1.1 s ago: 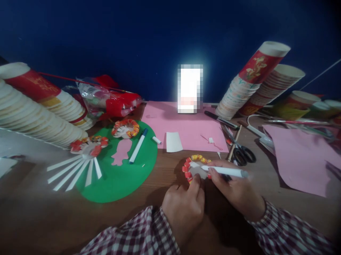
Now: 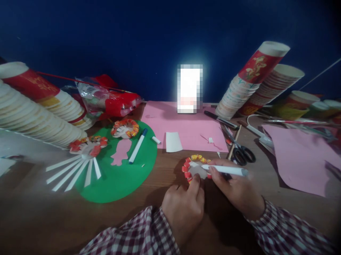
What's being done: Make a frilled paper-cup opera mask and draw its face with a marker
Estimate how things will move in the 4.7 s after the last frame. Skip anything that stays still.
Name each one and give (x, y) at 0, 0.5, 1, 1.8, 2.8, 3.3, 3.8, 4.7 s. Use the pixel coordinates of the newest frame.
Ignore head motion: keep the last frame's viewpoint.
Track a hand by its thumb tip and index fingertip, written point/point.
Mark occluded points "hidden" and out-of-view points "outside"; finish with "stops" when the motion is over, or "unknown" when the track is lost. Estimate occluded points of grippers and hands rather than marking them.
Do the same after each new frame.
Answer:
white marker: (225, 169) (226, 169) (227, 170) (227, 171) (250, 174) (253, 179) (246, 174) (239, 173)
right hand: (213, 170)/(209, 164) (214, 169)/(211, 164) (215, 170)/(212, 165) (215, 172)/(211, 167) (232, 173)/(228, 164) (233, 178)/(228, 169) (229, 174)/(224, 166) (224, 174)/(221, 167)

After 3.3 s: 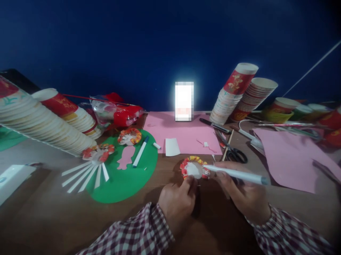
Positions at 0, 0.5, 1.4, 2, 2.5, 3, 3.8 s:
white marker: (235, 174) (231, 170) (226, 170) (224, 170) (221, 170) (215, 172) (210, 170)
left hand: (192, 189)/(192, 179) (195, 190)/(197, 177) (197, 192)/(198, 184) stops
right hand: (220, 174)/(216, 167) (217, 171)/(214, 165) (214, 171)/(211, 166) (212, 171)/(209, 167) (210, 172)/(207, 166) (206, 172)/(201, 167) (202, 172)/(197, 166)

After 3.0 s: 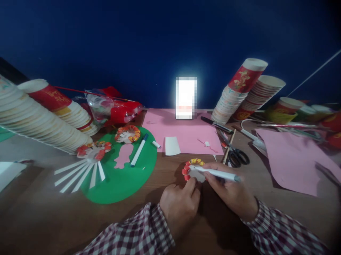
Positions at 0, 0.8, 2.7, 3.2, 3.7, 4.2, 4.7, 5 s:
white marker: (218, 174) (213, 171) (230, 180) (230, 178) (227, 179) (226, 177) (232, 175) (232, 175)
frilled mask with maroon beard: hidden hidden hidden (153, 160) (135, 146) (154, 168) stops
right hand: (208, 174)/(203, 169) (205, 173)/(199, 167) (218, 178)/(212, 168) (217, 176)/(212, 167) (215, 177)/(209, 168) (215, 177)/(209, 168) (219, 173)/(215, 165) (218, 172)/(217, 164)

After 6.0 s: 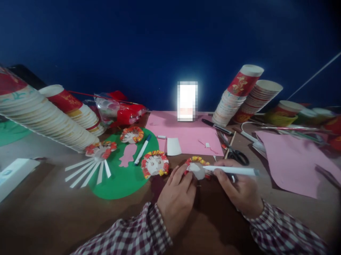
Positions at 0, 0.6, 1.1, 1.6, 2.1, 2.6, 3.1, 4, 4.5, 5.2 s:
white marker: (232, 170) (229, 173) (228, 173) (228, 174) (227, 176) (226, 176) (219, 177) (218, 176) (218, 177) (226, 177)
left hand: (195, 188)/(198, 177) (199, 193)/(201, 184) (201, 194)/(201, 190) (201, 197)/(200, 189) (201, 198)/(198, 195) (200, 198)/(198, 193) (199, 196)/(198, 186) stops
right hand: (218, 171)/(215, 168) (215, 175)/(213, 169) (214, 174)/(213, 169) (215, 175)/(212, 169) (214, 175)/(212, 168) (214, 175)/(212, 171) (209, 178)/(206, 173) (209, 178)/(205, 173) (208, 177)/(204, 173) (215, 176)/(210, 168)

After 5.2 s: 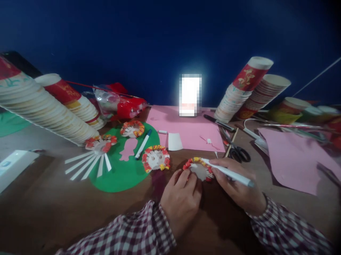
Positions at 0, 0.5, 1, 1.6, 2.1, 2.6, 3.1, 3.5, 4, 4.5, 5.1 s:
white marker: (228, 172) (251, 186) (265, 192) (257, 184) (257, 182) (257, 182) (257, 182) (267, 187) (224, 167) (230, 167) (223, 171)
left hand: (200, 190)/(200, 180) (199, 190)/(200, 182) (199, 190)/(202, 181) (183, 173)/(190, 165) (202, 207)/(207, 201) (197, 195)/(202, 186) (197, 195)/(201, 187) (198, 195)/(202, 184) (198, 191)/(199, 184) (197, 190)/(200, 182) (197, 190)/(197, 181)
right hand: (217, 171)/(212, 163) (241, 186)/(234, 170) (254, 189)/(246, 173) (260, 185)/(249, 171) (263, 186)/(251, 172) (264, 185)/(251, 172) (262, 185)/(249, 172) (266, 188)/(258, 174) (214, 169)/(211, 165) (217, 168)/(216, 165) (212, 172)/(210, 167)

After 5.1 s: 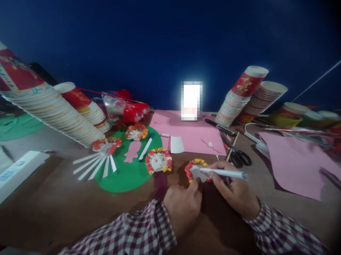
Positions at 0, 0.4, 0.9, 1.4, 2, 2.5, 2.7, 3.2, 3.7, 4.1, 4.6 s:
white marker: (224, 173) (223, 172) (224, 172) (228, 170) (220, 172) (228, 169) (225, 171) (226, 171) (223, 171) (217, 173) (217, 172)

